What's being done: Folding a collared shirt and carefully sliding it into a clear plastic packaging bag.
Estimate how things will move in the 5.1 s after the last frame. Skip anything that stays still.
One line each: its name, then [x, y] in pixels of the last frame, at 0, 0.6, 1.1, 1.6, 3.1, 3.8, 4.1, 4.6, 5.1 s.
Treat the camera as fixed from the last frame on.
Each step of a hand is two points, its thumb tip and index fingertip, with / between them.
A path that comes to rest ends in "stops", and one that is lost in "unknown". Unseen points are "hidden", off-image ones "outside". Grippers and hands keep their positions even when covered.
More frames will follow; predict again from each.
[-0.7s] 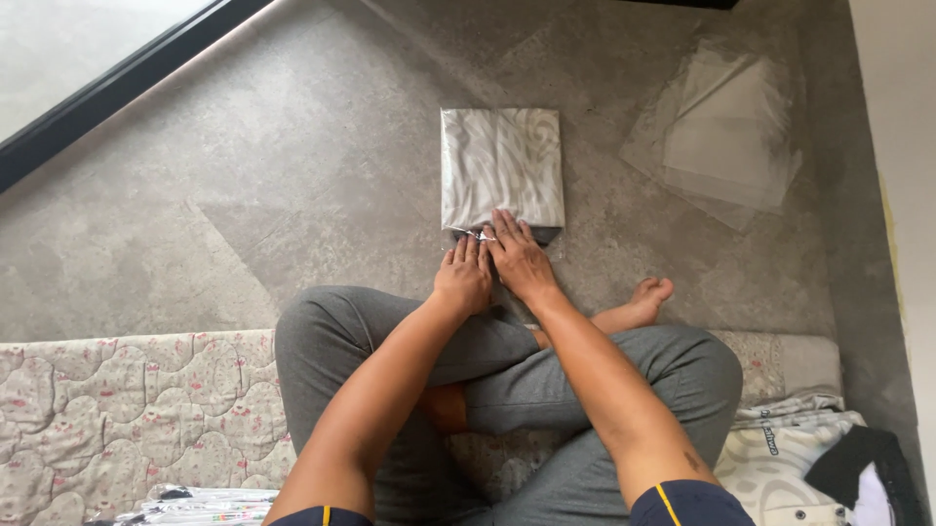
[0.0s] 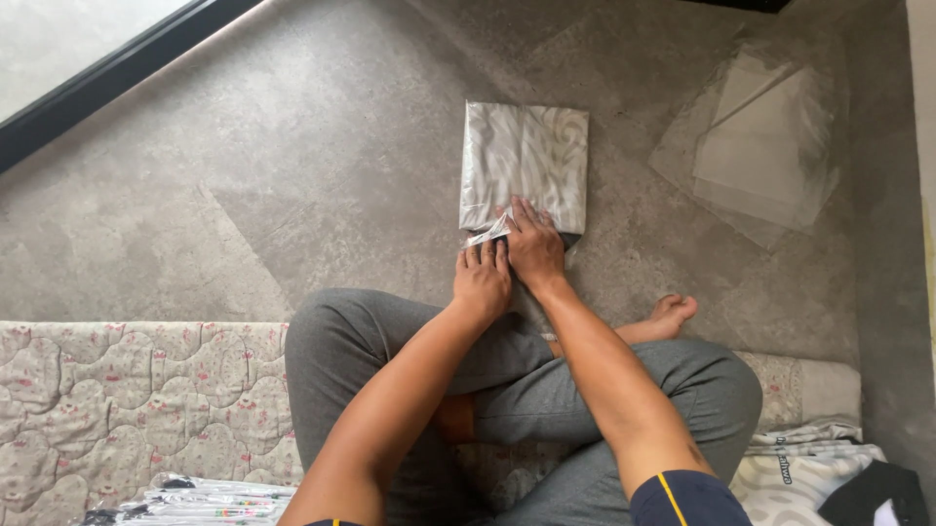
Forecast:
left hand: [503, 276]/[498, 244] [500, 273]/[499, 243] [497, 272]/[491, 243] [497, 270]/[490, 244] [486, 264]/[483, 231] [531, 272]/[553, 240] [545, 246]/[553, 238] [544, 233]/[553, 232] [543, 239]/[550, 240]
right hand: [508, 229]/[504, 211] [503, 235]/[498, 228] [496, 235]/[492, 220] [493, 237]/[497, 235] [524, 307]/[544, 256] [521, 307]/[538, 263] [517, 303]/[542, 259] stops

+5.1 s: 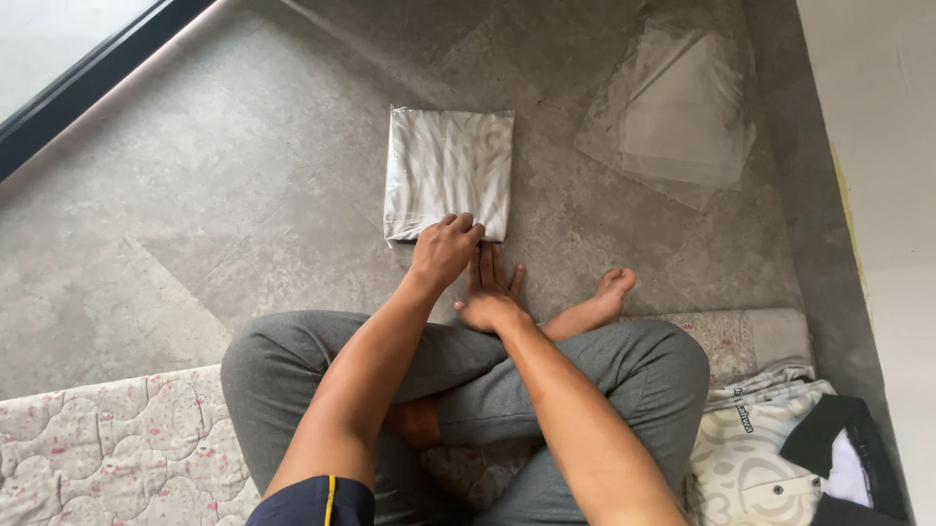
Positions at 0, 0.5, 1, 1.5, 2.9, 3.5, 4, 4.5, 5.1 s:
left hand: [469, 235]/[475, 235] [470, 243]/[475, 242] [475, 243]/[483, 229] [490, 245]/[506, 222] [492, 225]/[500, 200] [492, 227]/[495, 220] [484, 255]/[495, 219] [461, 268]/[467, 253] [406, 234]/[405, 242]
right hand: [459, 302]/[477, 251] [458, 302]/[476, 254] [464, 295]/[479, 282] [495, 280]/[501, 265] [479, 276]/[500, 237] [481, 277]/[501, 234] [486, 275]/[501, 244] [489, 267]/[488, 240] [484, 252]/[480, 252]

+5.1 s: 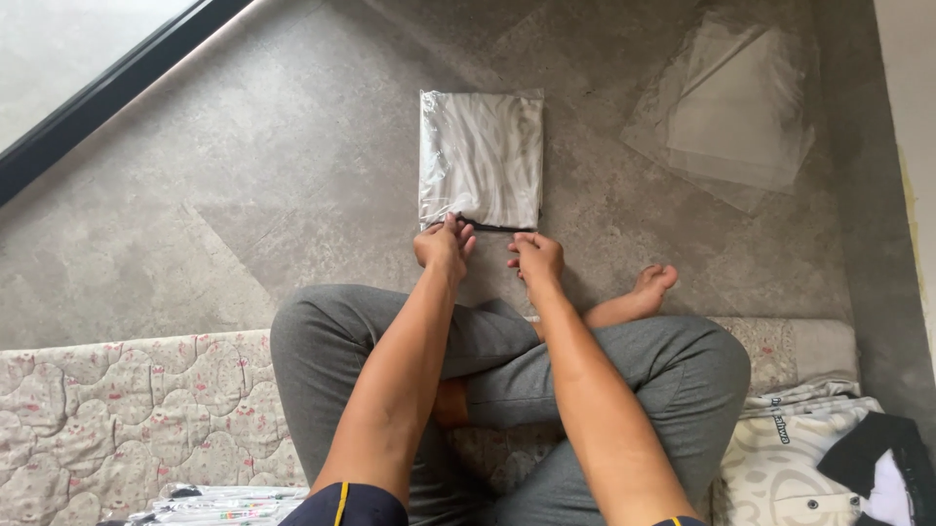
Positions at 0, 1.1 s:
right hand: [519, 239]/[515, 239] [530, 222]/[526, 227]

